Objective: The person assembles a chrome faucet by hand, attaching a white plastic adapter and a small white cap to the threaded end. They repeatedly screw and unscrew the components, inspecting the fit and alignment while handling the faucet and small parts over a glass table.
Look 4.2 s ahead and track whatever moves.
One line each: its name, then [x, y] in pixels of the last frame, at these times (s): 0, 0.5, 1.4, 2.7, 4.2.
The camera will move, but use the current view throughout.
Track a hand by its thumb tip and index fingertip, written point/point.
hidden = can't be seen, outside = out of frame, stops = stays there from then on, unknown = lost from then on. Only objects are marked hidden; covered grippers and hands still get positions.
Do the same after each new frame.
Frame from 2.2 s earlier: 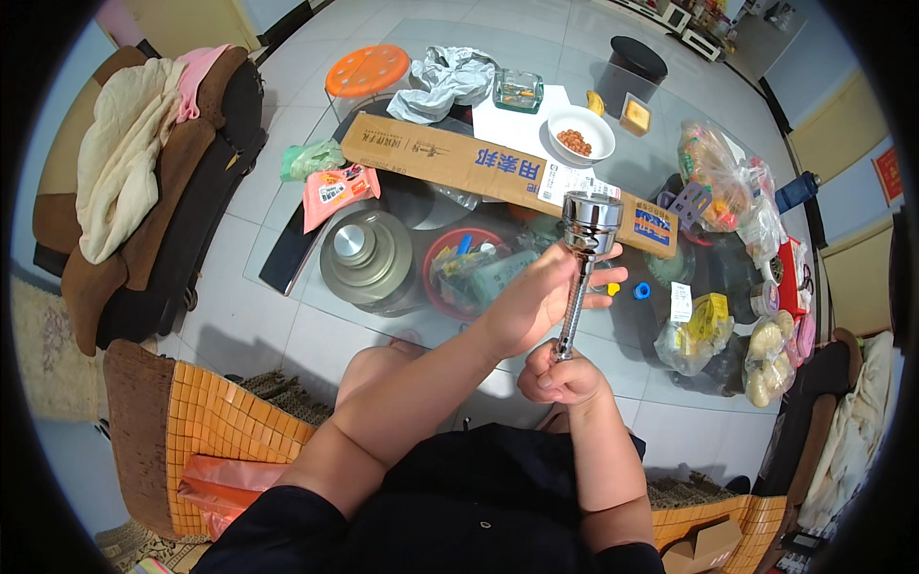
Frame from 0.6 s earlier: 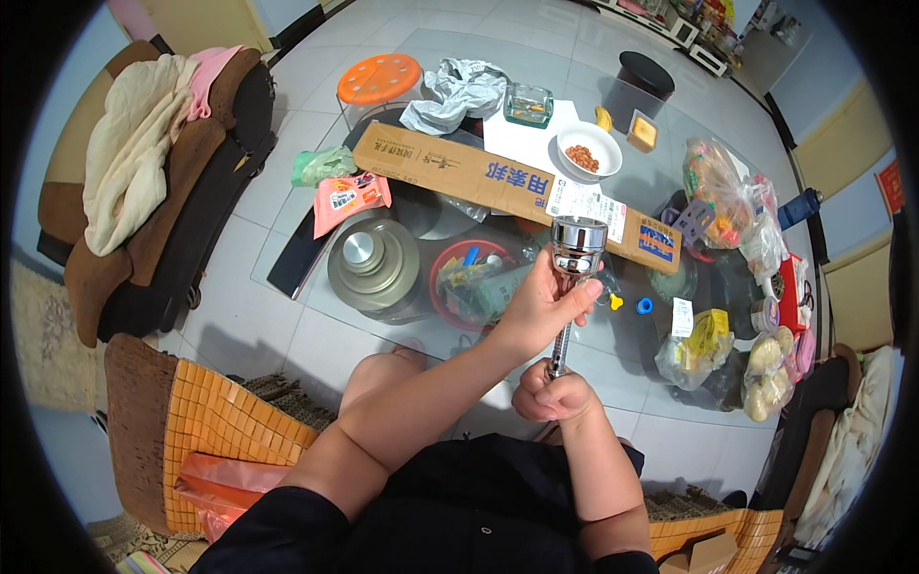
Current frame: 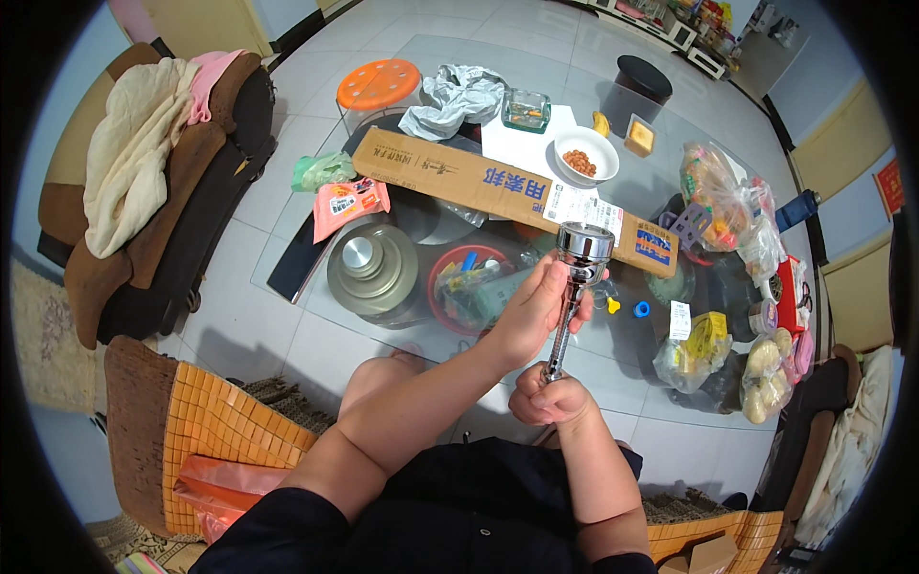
chrome faucet sprayer with flexible neck: [577, 280] [525, 260] [537, 281] [549, 413] [520, 347]
left hand: [553, 257]/[591, 258] [535, 242]/[547, 227] [574, 277]/[550, 320] [597, 383]/[620, 368] [549, 338]/[542, 352]
right hand: [539, 398]/[551, 398] [586, 339]/[548, 344] [510, 382]/[521, 389] [636, 323]/[626, 334] [671, 323]/[688, 324]

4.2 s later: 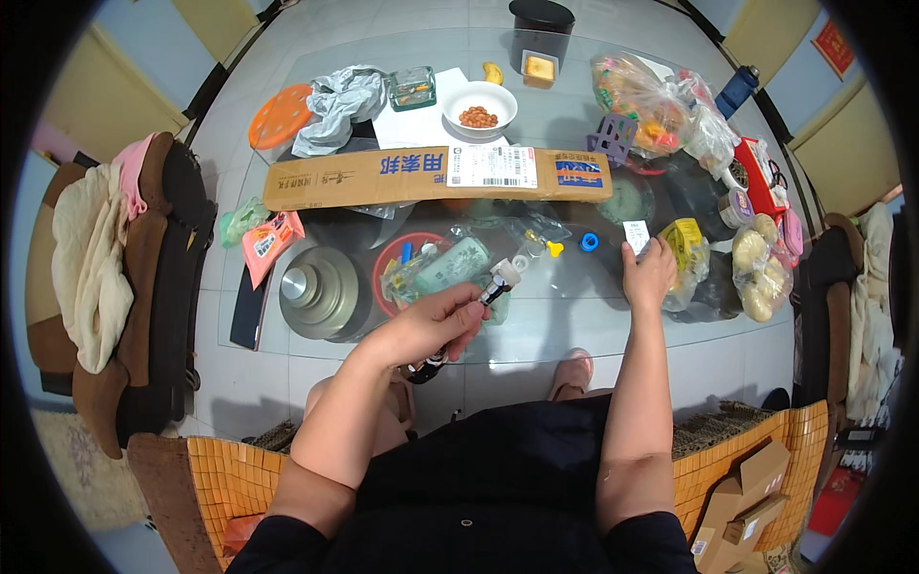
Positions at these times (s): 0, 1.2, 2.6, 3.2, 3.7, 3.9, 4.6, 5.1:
chrome faucet sprayer with flexible neck: [457, 324] [429, 298] [488, 378] [472, 287] [429, 286] [426, 291] [500, 300] [501, 300]
white paper slip: [636, 237] [554, 311] [560, 329] [581, 295] [596, 270] stops
left hand: [482, 306]/[483, 322] [508, 314]/[519, 287] [532, 346]/[543, 362] [488, 296]/[481, 280] [501, 299]/[502, 281] [504, 302]/[505, 287] [498, 303]/[493, 293] [499, 307]/[494, 297]
right hand: [634, 245]/[653, 240] [562, 287]/[558, 294] [572, 314]/[571, 313] [582, 287]/[581, 270] [537, 285]/[537, 281] [537, 291]/[537, 286] [535, 290]/[531, 275] [531, 298]/[529, 282]

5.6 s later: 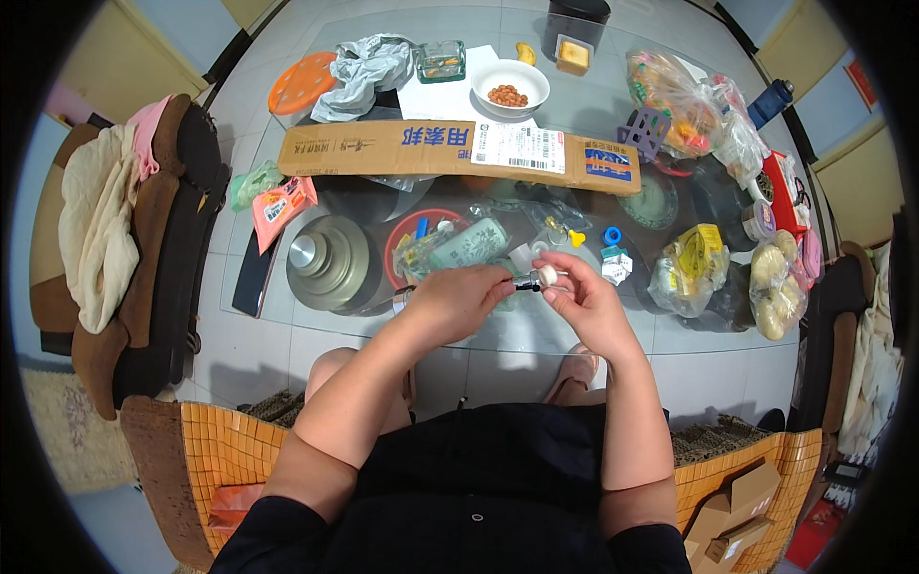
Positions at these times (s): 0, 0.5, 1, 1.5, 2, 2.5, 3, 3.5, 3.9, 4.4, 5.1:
chrome faucet sprayer with flexible neck: [514, 284] [462, 228] [456, 238] [462, 243] [458, 263] [454, 278] [477, 293] [484, 311] [485, 314] [484, 303] [491, 260]
small white threaded cap: [547, 276] [580, 266] [568, 268] [555, 269] [563, 270] [571, 270] [574, 294] hidden hidden hidden hidden
white plastic adapter sleeve: [521, 257] [521, 257] [523, 258] [531, 257] [493, 240] [493, 242] [520, 266] [524, 270] [528, 279] [552, 257] [536, 251]
small translucent ring insert: [538, 248] [538, 248] [549, 250] [559, 252] [569, 253] [535, 250] [543, 269] hidden hidden hidden hidden
left hand: [512, 289]/[505, 280] [457, 237]/[455, 228] [470, 242]/[464, 230] [479, 252]/[474, 239] [498, 260]/[499, 235] [493, 254]/[494, 228] [520, 278]/[522, 249] [512, 273]/[530, 256] [510, 280]/[528, 265] [525, 267]/[537, 248] [528, 266]/[527, 238]
right hand: [546, 290]/[541, 263] [579, 271]/[578, 252] [529, 273]/[543, 239] [530, 277]/[534, 242] [556, 261]/[563, 239] [540, 265]/[538, 240] [537, 285]/[540, 252] [525, 292]/[539, 267] [517, 300]/[536, 278] [571, 263]/[552, 254] [554, 262]/[548, 258]

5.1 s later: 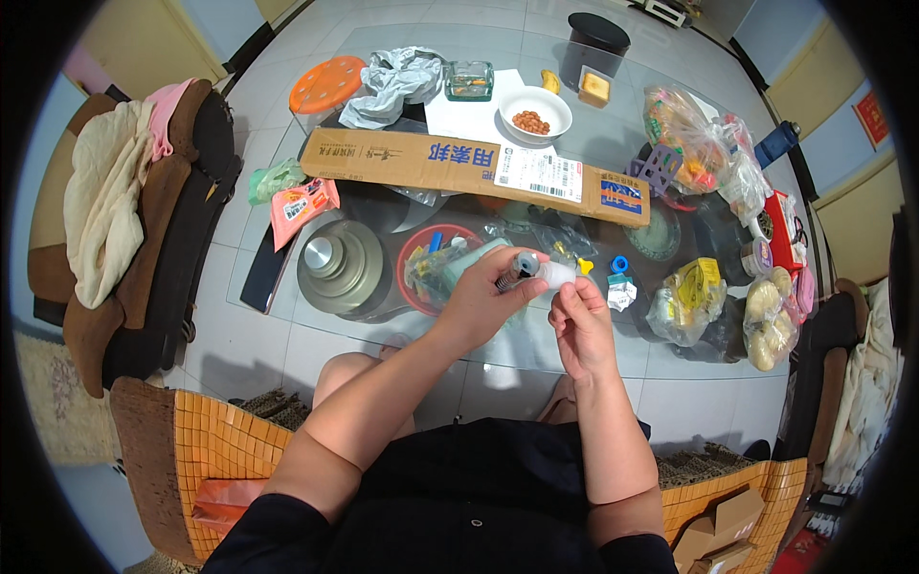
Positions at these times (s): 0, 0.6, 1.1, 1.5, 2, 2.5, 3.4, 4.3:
chrome faucet sprayer with flexible neck: [510, 278] [493, 283] [481, 315] [479, 319] [482, 320] [482, 319] [484, 319] [480, 306]
white plastic adapter sleeve: [556, 274] [542, 269] [532, 258] [529, 256] [532, 259] [533, 259] [528, 250] [516, 231]
small blue tape roll: [619, 264] [619, 264] [618, 263] [619, 253] [597, 267] [597, 270] [568, 274] [538, 294]
left hand: [544, 287]/[545, 261] [528, 274]/[528, 257] [512, 258]/[519, 255] [509, 258]/[520, 258] [513, 259]/[527, 264] [513, 259]/[525, 264] [505, 252]/[520, 259] [493, 236]/[513, 244]
right hand: [567, 285]/[562, 282] [552, 289]/[553, 272] [618, 273]/[628, 250] [615, 266]/[620, 245] [597, 279]/[599, 249] [597, 285]/[602, 260] [578, 273]/[576, 268] [540, 293]/[543, 262]

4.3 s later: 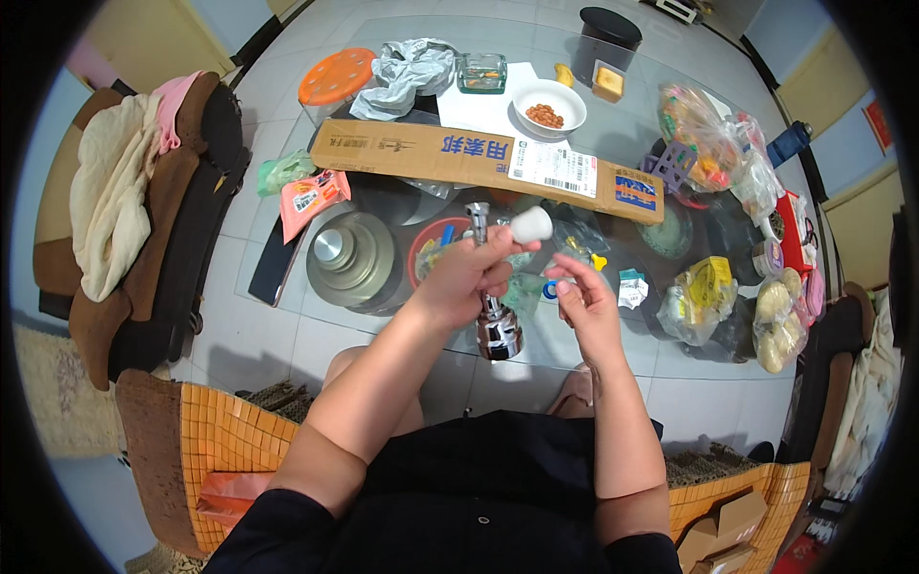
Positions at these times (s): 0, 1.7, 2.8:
chrome faucet sprayer with flexible neck: [492, 301] [467, 230] [524, 244]
white plastic adapter sleeve: [530, 225] [601, 287] [588, 285]
left hand: [507, 230]/[527, 239] [415, 191]/[428, 186] [530, 252]/[537, 234]
right hand: [553, 288]/[556, 258] [611, 285]/[601, 279] [601, 280]/[594, 287]

